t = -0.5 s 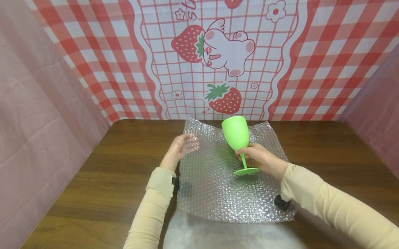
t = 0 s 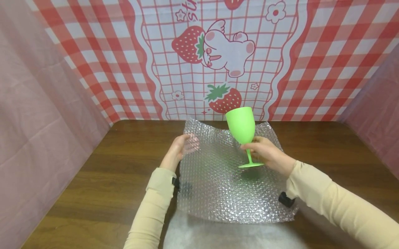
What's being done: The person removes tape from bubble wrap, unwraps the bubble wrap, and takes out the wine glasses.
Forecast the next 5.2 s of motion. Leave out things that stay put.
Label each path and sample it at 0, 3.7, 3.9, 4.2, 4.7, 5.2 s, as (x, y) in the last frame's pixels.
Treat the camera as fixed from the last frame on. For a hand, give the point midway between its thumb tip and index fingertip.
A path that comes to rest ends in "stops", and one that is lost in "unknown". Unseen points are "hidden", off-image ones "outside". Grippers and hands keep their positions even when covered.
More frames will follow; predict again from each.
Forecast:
green plastic wine glass: (243, 133) hidden (305, 112) (305, 114) (302, 118) (300, 123)

